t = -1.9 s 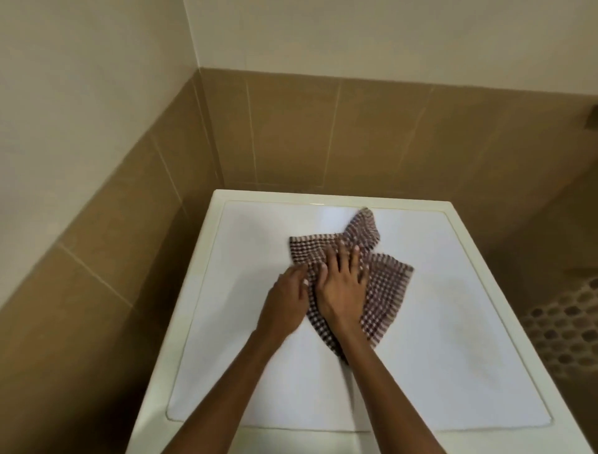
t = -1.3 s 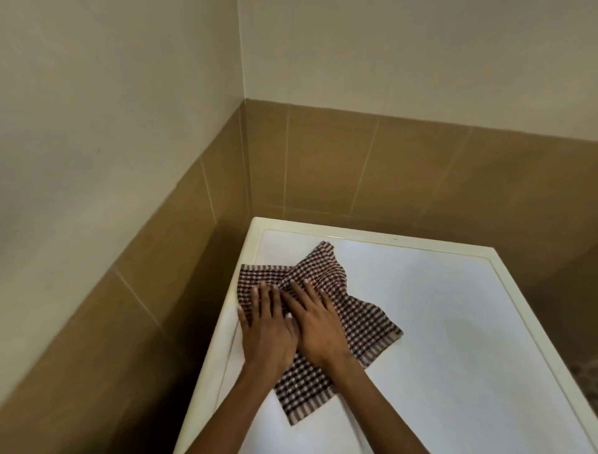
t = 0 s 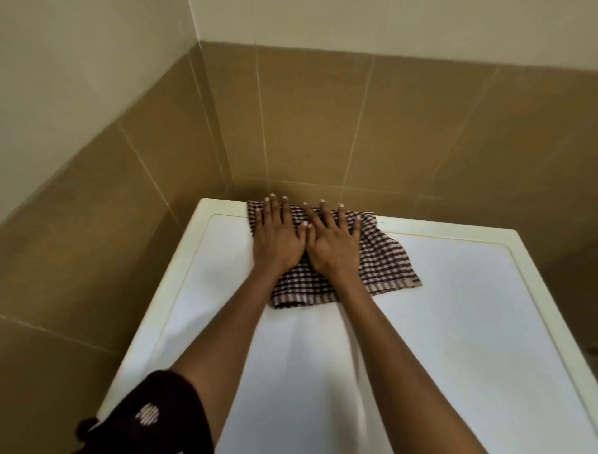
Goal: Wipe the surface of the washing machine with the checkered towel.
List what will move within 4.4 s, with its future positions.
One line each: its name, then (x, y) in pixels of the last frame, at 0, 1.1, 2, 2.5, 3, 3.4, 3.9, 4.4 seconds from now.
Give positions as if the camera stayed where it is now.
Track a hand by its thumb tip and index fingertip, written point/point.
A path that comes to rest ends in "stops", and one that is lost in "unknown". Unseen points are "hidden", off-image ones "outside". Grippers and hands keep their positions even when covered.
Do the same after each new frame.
checkered towel: (327, 253) (331, 326) (496, 296) outside outside outside outside outside
left hand: (302, 219)/(280, 195) (318, 328)/(271, 305) (506, 282)/(498, 251) outside/(561, 412) outside outside outside outside
right hand: (307, 222)/(306, 201) (324, 322)/(313, 291) (517, 289)/(513, 259) outside/(581, 426) outside outside outside outside

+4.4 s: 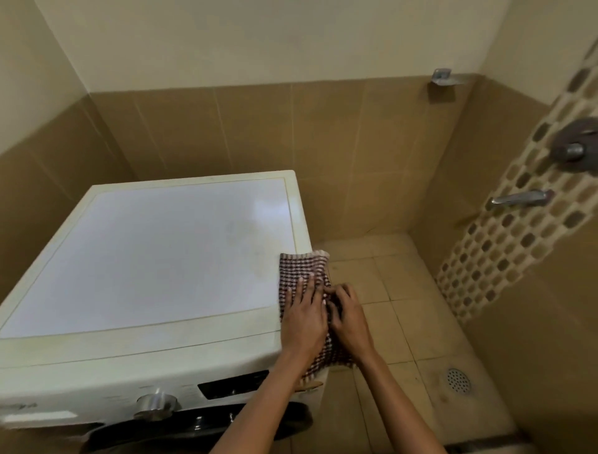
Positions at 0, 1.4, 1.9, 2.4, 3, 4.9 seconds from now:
checkered towel: (313, 309) (403, 107) (410, 74) (422, 73) (426, 71) outside
left hand: (321, 297)/(320, 295) (358, 94)/(366, 46) (342, 35)/(334, 40) (334, 59)/(332, 36) (345, 9)/(349, 7) outside
right hand: (331, 301)/(322, 291) (509, 35)/(499, 43) outside/(520, 1) outside (559, 13)/(554, 11) outside

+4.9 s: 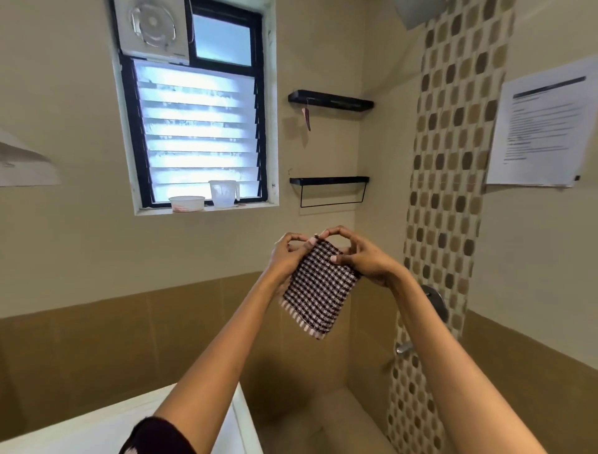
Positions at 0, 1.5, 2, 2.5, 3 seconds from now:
checkered towel: (320, 287) (345, 218) (332, 180) (314, 170) (311, 178)
left hand: (316, 239)/(309, 241) (332, 215)/(328, 216) (321, 178)/(316, 175) (306, 167)/(302, 166) (299, 174)/(300, 175)
right hand: (332, 258)/(320, 240) (361, 214)/(355, 209) (345, 178)/(341, 174) (325, 167)/(323, 164) (322, 175)/(318, 174)

